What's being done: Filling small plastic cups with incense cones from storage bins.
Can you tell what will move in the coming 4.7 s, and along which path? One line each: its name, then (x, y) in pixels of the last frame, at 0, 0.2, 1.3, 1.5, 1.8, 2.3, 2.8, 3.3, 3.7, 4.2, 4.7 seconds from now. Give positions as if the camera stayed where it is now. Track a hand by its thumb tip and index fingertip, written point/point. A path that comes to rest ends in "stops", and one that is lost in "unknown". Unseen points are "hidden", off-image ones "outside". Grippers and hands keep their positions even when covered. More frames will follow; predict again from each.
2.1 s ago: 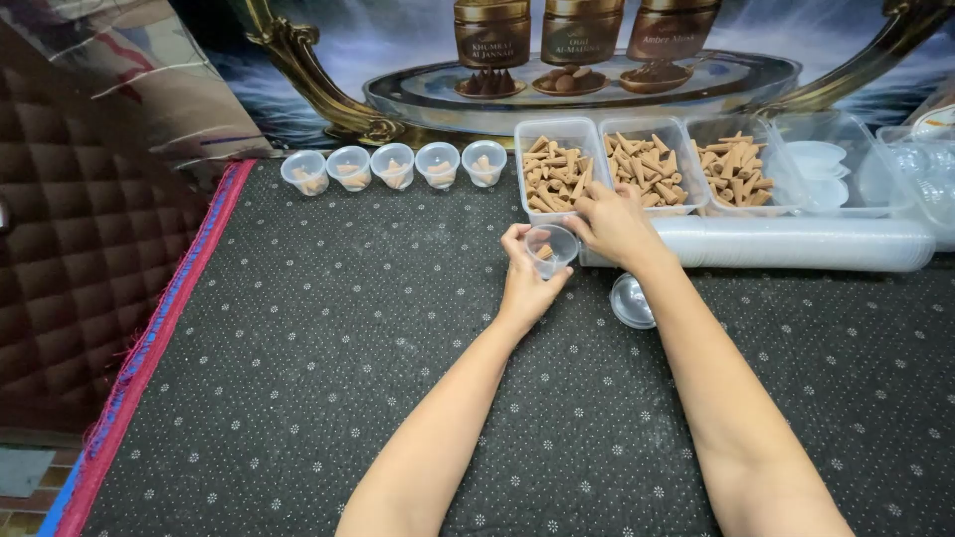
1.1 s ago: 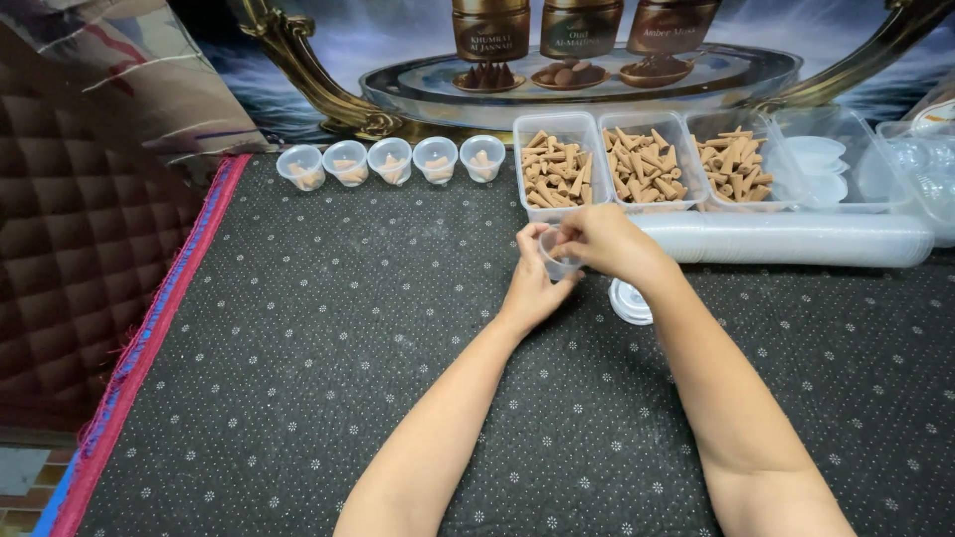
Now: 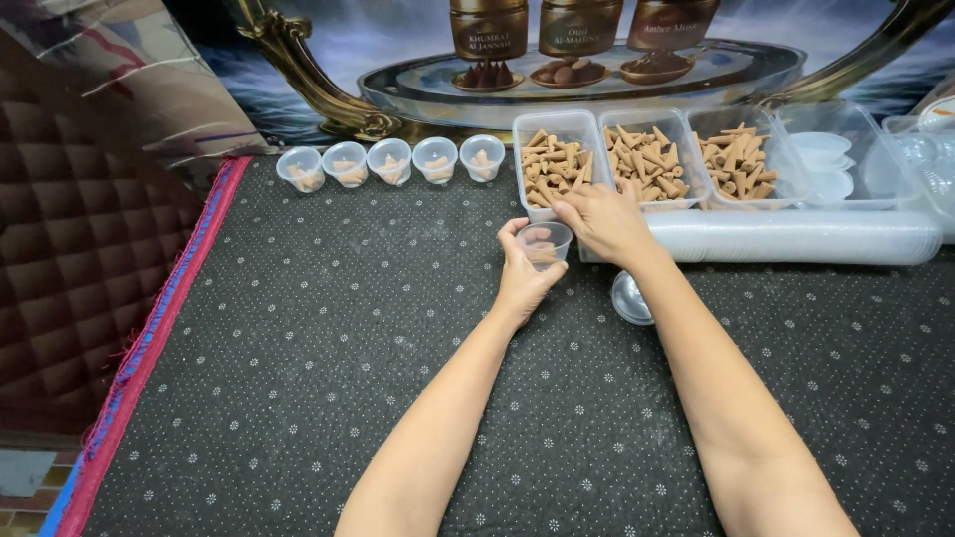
brown incense cone: (548, 198) (548, 197) (554, 247) (554, 252) hidden hidden hidden hidden hidden hidden hidden
brown incense cone: hidden hidden hidden hidden hidden hidden hidden (574, 187) (575, 192) (549, 247) (552, 251)
left hand: (565, 265)/(526, 223) (567, 267)/(528, 222) (576, 277)/(547, 232) (573, 273)/(542, 230) (568, 271)/(534, 230) (570, 271)/(535, 230) (569, 270)/(533, 230) (569, 268)/(531, 229) (571, 264)/(530, 224) (577, 267)/(534, 225) (578, 274)/(539, 227)
right hand: (555, 205)/(560, 214) (556, 204)/(567, 214) (563, 259)/(560, 257) (567, 240)/(564, 239) (569, 187)/(577, 198) (555, 200)/(566, 216) (558, 199)/(570, 222) (566, 186)/(573, 202) (572, 200)/(577, 192) (558, 254)/(559, 251) (568, 254)/(563, 258)

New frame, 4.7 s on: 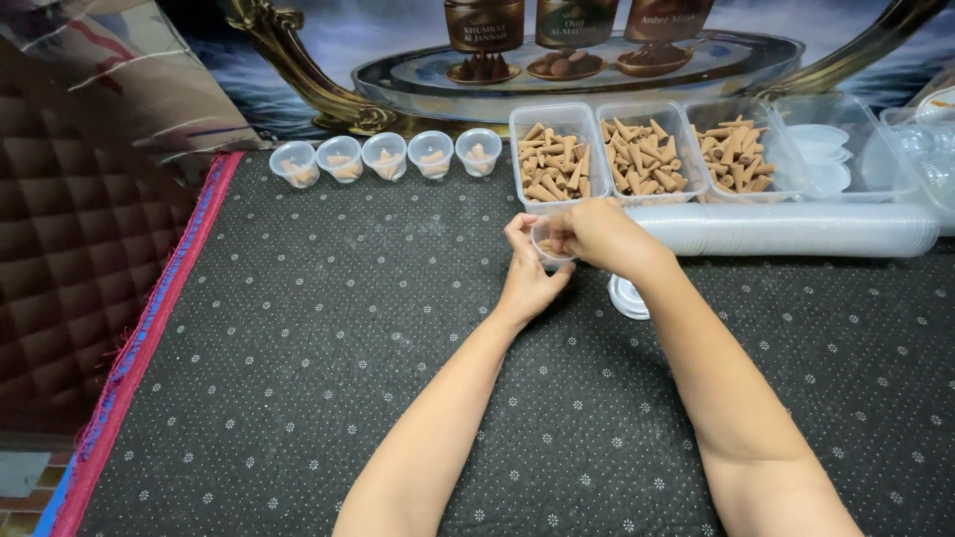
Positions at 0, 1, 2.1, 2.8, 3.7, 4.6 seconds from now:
small clear plastic cup: (551, 242) (548, 283) (575, 327) (578, 322) (562, 310) (563, 328)
round clear plastic lid: (628, 294) (632, 295) (599, 320) (594, 337) (573, 323) (574, 347)
left hand: (577, 268)/(538, 220) (568, 305)/(527, 265) (596, 354)/(558, 297) (597, 351)/(559, 294) (554, 309)/(535, 284) (553, 308)/(560, 297)
right hand: (567, 248)/(562, 252) (625, 306)/(620, 274) (601, 292)/(596, 293) (591, 304)/(573, 274) (587, 311)/(576, 284) (583, 317)/(572, 297)

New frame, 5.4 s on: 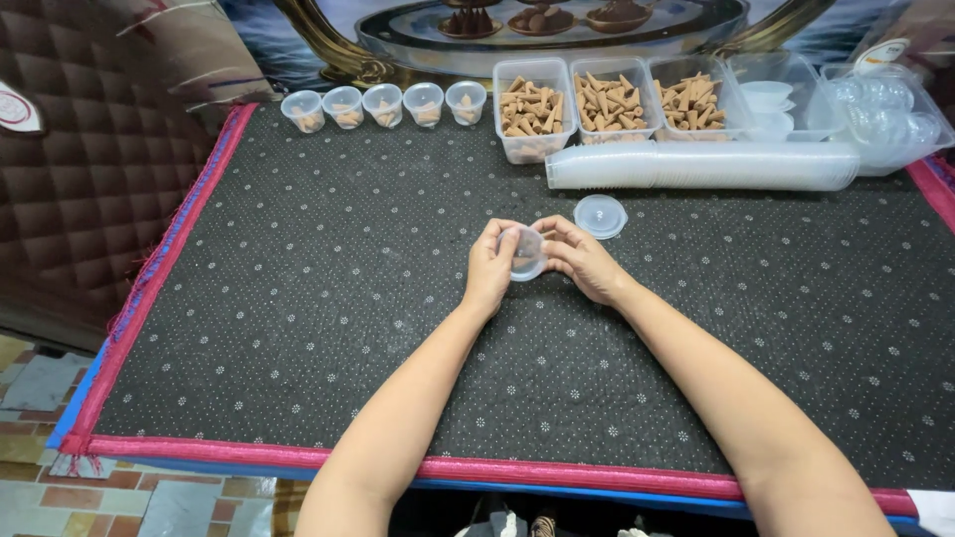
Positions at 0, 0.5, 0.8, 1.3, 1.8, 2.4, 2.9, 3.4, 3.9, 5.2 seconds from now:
small clear plastic cup: (522, 254) (523, 248) (524, 240) (523, 247) (520, 246) (523, 241) (521, 241) (524, 232) stops
round clear plastic lid: (522, 252) (523, 246) (524, 237) (523, 245) (518, 243) (523, 236) (519, 238) (522, 229) (528, 227) (531, 228)
left hand: (515, 228)/(524, 230) (510, 227)/(515, 226) (516, 226)/(506, 212) (511, 225)/(520, 221) (508, 223)/(516, 219) (519, 232)/(514, 214) (502, 219)/(506, 219) stops
right hand: (537, 241)/(530, 228) (539, 236)/(532, 220) (542, 231)/(536, 214) (539, 237)/(532, 220) (534, 244)/(528, 223) (537, 239)/(535, 215) (537, 235)/(534, 217) (541, 234)/(540, 211) stops

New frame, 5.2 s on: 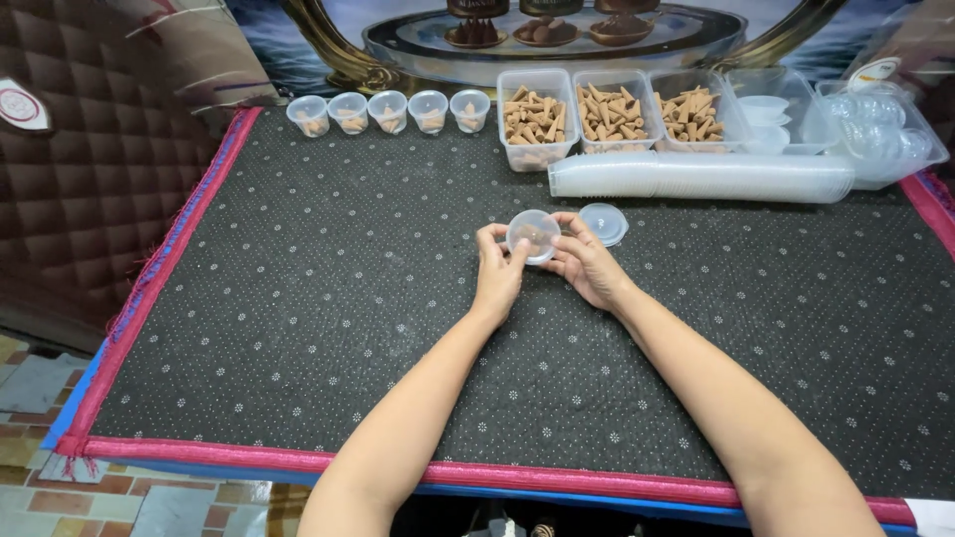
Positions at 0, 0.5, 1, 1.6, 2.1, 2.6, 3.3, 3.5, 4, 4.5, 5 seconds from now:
round clear plastic lid: (533, 236) (531, 234) (526, 243) (524, 248) (526, 254) (529, 242) (528, 255) (531, 244) (538, 241) (529, 246) (529, 250)
left hand: (519, 240)/(504, 228) (525, 240)/(503, 220) (515, 229)/(519, 219) (507, 228)/(518, 223) (513, 230)/(526, 231) (511, 231)/(513, 225) (516, 230)/(530, 232) (523, 235)/(513, 218) (533, 245)/(520, 221) (520, 235)/(519, 216) (513, 227)/(525, 223)
right hand: (549, 235)/(546, 216) (550, 236)/(547, 218) (546, 242)/(541, 223) (541, 245)/(537, 226) (544, 249)/(535, 231) (548, 240)/(542, 222) (544, 247)/(534, 233) (550, 238)/(542, 223) (545, 246)/(549, 218) (551, 238)/(546, 227) (548, 245)/(543, 230)

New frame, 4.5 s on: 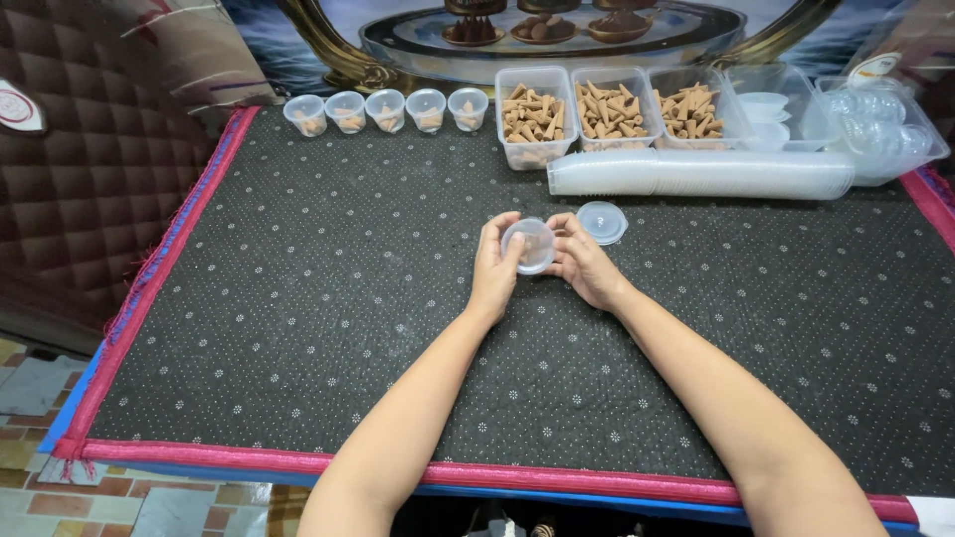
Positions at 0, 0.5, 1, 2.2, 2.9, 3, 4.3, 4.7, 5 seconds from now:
left hand: (519, 234)/(518, 215) (512, 225)/(524, 221) (515, 229)/(526, 225) (516, 231)/(514, 219) (521, 239)/(505, 226) (521, 236)/(514, 226) (526, 237)/(534, 225) (525, 240)/(516, 228) (518, 228)/(526, 220)

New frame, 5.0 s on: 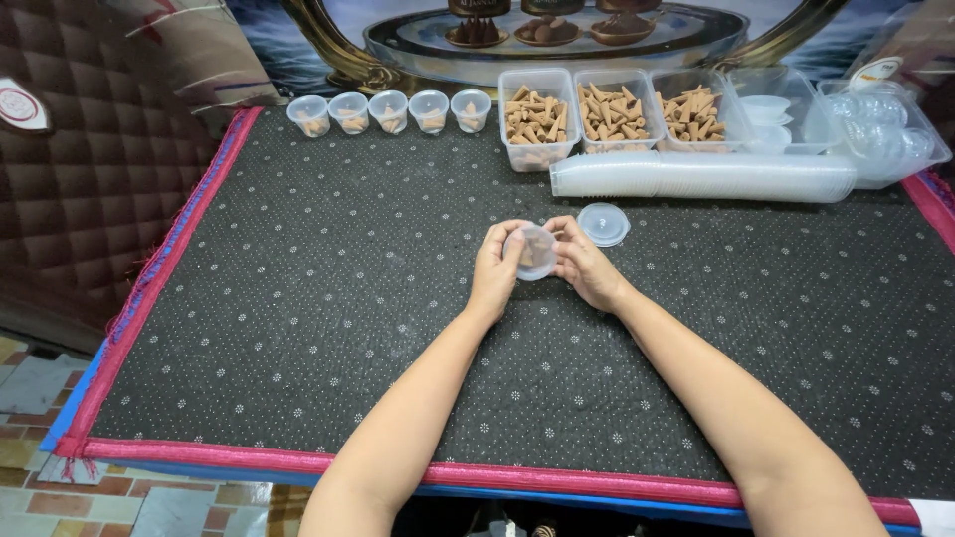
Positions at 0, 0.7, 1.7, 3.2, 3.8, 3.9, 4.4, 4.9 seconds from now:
small clear plastic cup: (534, 254) (535, 253) (484, 224) (298, 103) stops
round clear plastic lid: (534, 252) (535, 250) (483, 221) (295, 94) stops
left hand: (519, 229)/(528, 221) (529, 239)/(528, 223) (475, 218)/(471, 199) (272, 118)/(273, 100) (281, 114)/(282, 99) (281, 114)/(283, 100) (285, 118)/(287, 107) (292, 123)/(282, 110)
right hand: (552, 241)/(544, 228) (551, 241)/(545, 228) (504, 214)/(501, 206) (319, 143)/(325, 94) (318, 148)/(315, 100) stops

